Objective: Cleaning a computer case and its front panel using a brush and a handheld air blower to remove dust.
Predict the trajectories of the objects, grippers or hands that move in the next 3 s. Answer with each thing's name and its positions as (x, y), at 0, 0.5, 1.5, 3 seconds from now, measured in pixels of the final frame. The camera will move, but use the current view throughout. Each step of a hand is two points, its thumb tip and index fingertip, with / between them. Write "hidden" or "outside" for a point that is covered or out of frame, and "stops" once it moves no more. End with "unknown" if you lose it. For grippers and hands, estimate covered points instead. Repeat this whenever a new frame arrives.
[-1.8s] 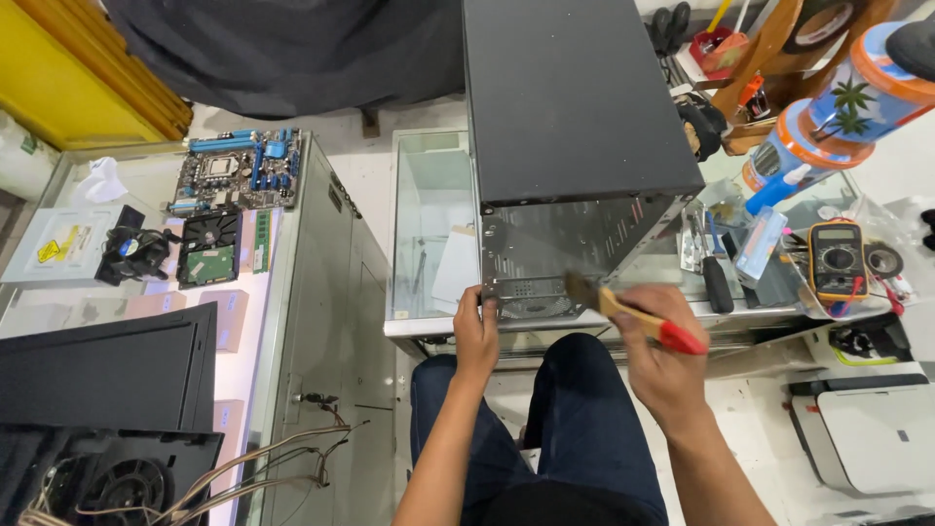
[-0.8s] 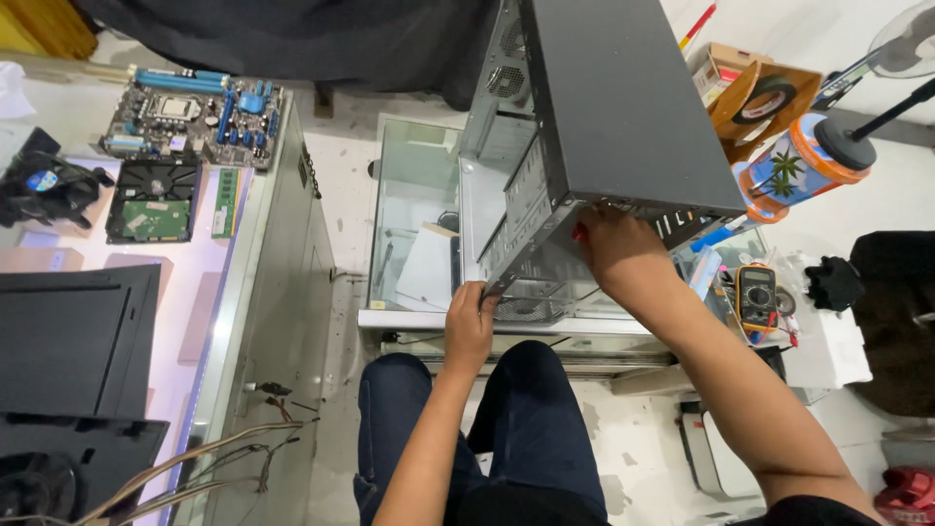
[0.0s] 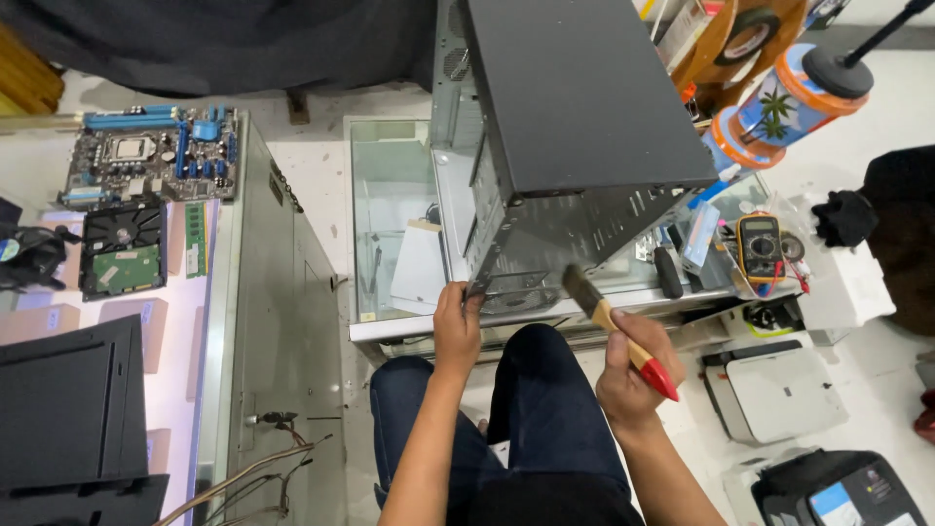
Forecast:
black metal computer case: (562, 146) (523, 156) (504, 127) (523, 128)
paintbrush with red-tipped wooden handle: (617, 330) (557, 346) (680, 260) (821, 47)
left hand: (473, 294)/(477, 298) (472, 295)/(473, 299) (548, 227)/(542, 227) (588, 218)/(566, 237)
right hand: (622, 332)/(618, 320) (553, 350)/(543, 340) (693, 258)/(682, 253) (832, 24)/(809, 37)

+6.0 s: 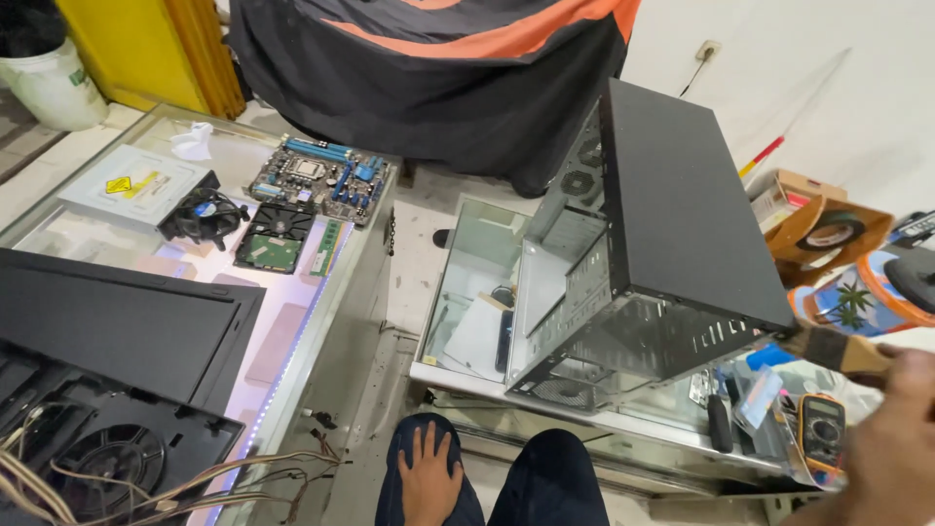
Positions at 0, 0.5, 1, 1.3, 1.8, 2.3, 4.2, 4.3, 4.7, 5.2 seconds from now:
paintbrush with red-tipped wooden handle: (862, 355) (815, 390) (715, 411) (706, 433) (722, 448) (715, 460) (641, 402) (593, 404) (617, 407) (643, 410)
left hand: (459, 462)/(449, 435) (459, 463)/(449, 438) (467, 462)/(455, 438) (471, 461)/(459, 436) (469, 465)/(459, 437) (584, 439)/(590, 413) (438, 458)/(418, 422) (433, 461)/(415, 425) (419, 463)/(409, 427) (421, 499)/(383, 480)
right hand: (901, 370)/(873, 364) (820, 412)/(810, 406) (721, 421)/(710, 408) (709, 427)/(699, 428) (724, 441)/(710, 437) (710, 467)/(703, 450) (652, 403)/(648, 399) (619, 405)/(612, 404) unknown

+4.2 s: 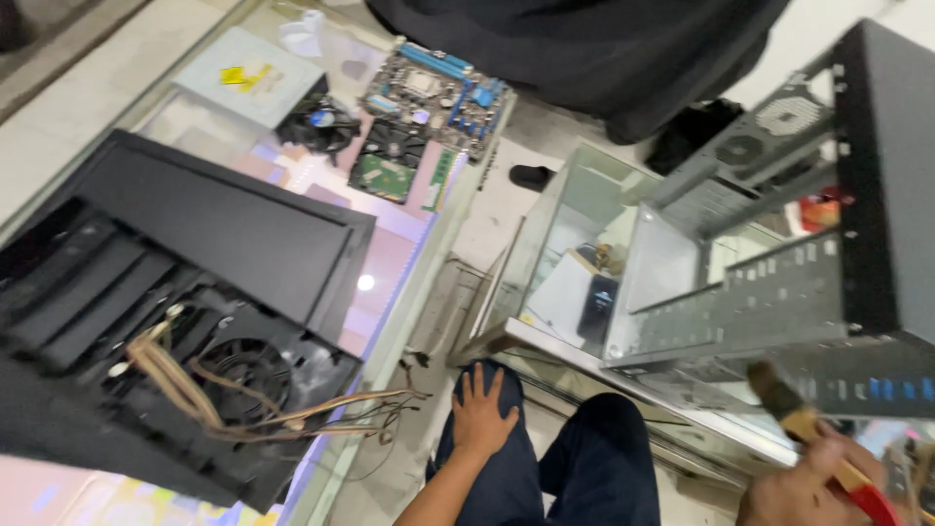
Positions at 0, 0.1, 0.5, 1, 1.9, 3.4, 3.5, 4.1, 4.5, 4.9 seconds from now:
black metal computer case: (804, 241) (804, 241) (804, 241) (804, 241) (818, 249) (801, 269) (808, 270) (854, 272) (841, 269) (815, 262)
paintbrush with red-tipped wooden handle: (818, 435) (752, 421) (773, 428) (796, 435) (851, 403) (797, 359) (820, 367) (893, 455) (870, 476) (797, 414)
left hand: (517, 409)/(499, 369) (513, 411)/(497, 372) (501, 411)/(492, 372) (494, 442)/(458, 415) (741, 370)/(735, 307) (716, 372)/(715, 347) (714, 373)/(716, 339) (730, 377)/(726, 333) (707, 372)/(709, 330) (677, 357)/(682, 322)
right hand: (837, 442)/(826, 434) (792, 433)/(777, 428) unknown

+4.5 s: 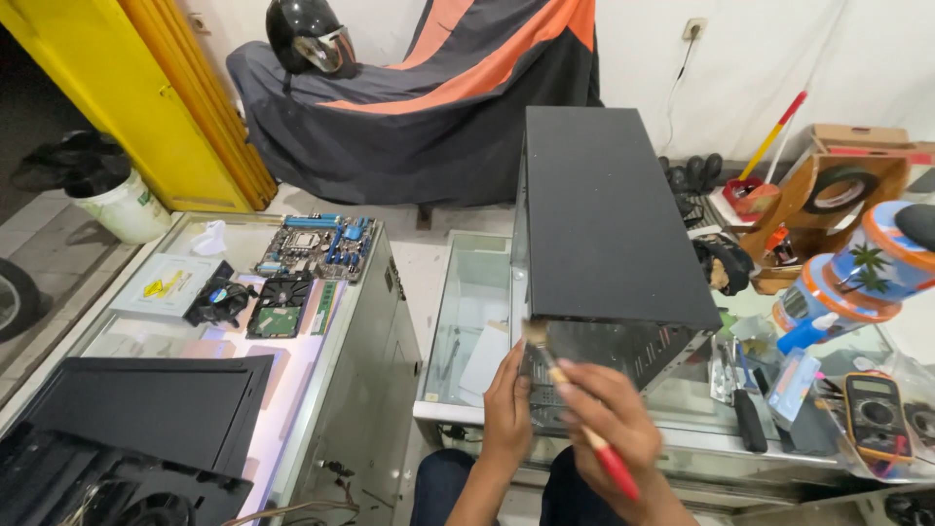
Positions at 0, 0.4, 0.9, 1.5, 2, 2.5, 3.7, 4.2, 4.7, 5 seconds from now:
black metal computer case: (602, 256) (599, 257) (598, 258) (612, 251) (595, 271) (548, 266) (507, 385) stops
paintbrush with red-tipped wooden handle: (576, 406) (534, 380) (556, 413) (562, 448) (565, 469) (750, 455) hidden hidden hidden hidden
black front panel with wires: (110, 482) (110, 482) (110, 482) (110, 482) (110, 482) (110, 482) (110, 482) outside outside (142, 514)
left hand: (524, 375)/(524, 341) (522, 373)/(522, 343) (503, 388)/(523, 387) (483, 396)/(513, 407) (487, 397)/(512, 413) (481, 410)/(484, 393) (304, 525)/(266, 522) outside outside outside
right hand: (565, 414)/(560, 388) (539, 413)/(533, 397) (549, 421)/(542, 398) (549, 450)/(544, 430) (560, 471)/(555, 451) (745, 455)/(737, 440) unknown

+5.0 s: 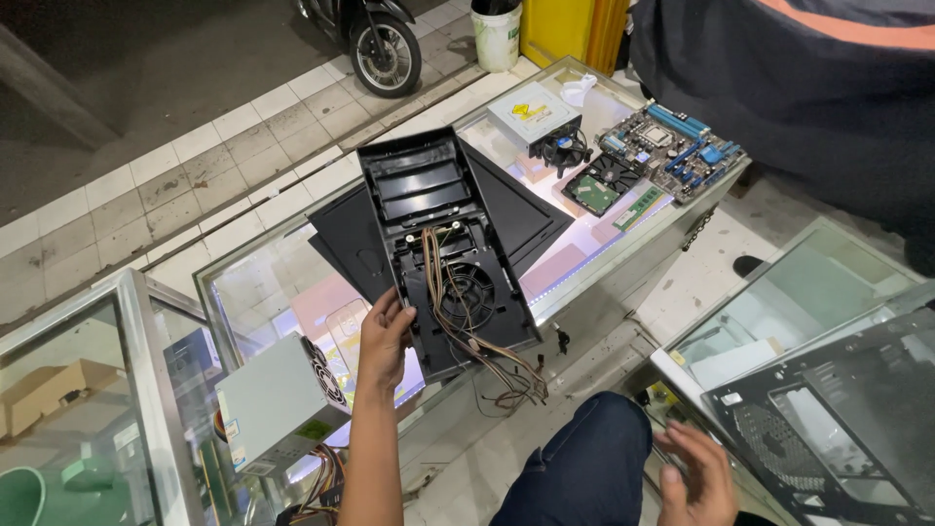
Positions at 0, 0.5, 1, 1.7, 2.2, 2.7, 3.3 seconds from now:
black metal computer case: (847, 416) (847, 416) (847, 416) outside outside (894, 263) (600, 125)
black front panel with wires: (446, 251) (587, 324) (814, 440) outside outside outside (917, 448)
left hand: (414, 310)/(396, 287) (509, 412)/(512, 355) (638, 521)/(659, 430) (823, 343)/(823, 310) (828, 314)/(811, 281) (679, 260)/(670, 273) (425, 224)/(442, 255)
right hand: (668, 460)/(671, 430) (660, 466)/(653, 405) outside outside outside outside outside

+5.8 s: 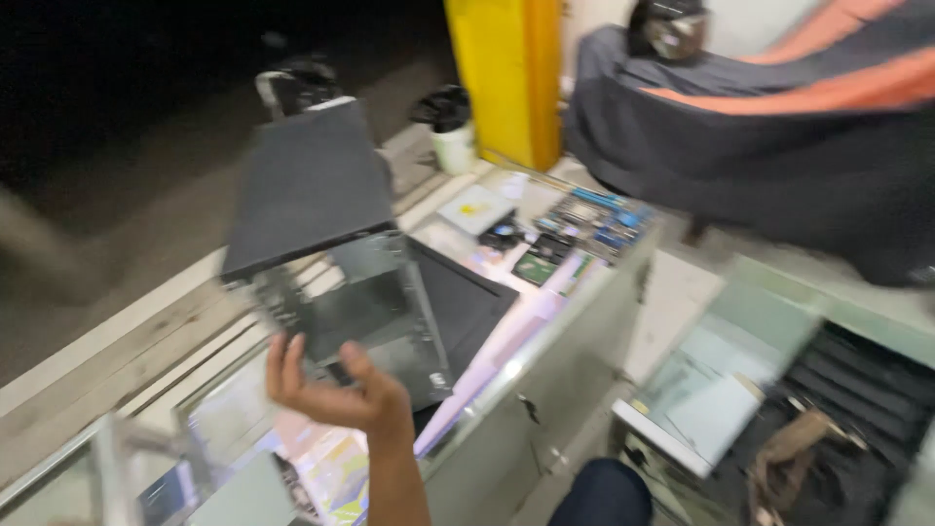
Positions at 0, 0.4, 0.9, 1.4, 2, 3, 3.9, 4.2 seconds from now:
black front panel with wires: (825, 438) (825, 438) (825, 438) (838, 428) (820, 429) (803, 431) stops
left hand: (345, 346)/(297, 342) (719, 520)/(718, 506) outside (804, 467)/(784, 415) (768, 448)/(773, 406) (644, 452)/(640, 429) outside/(598, 510) outside/(577, 511)
right hand: (849, 495)/(847, 478) outside outside outside outside outside outside outside

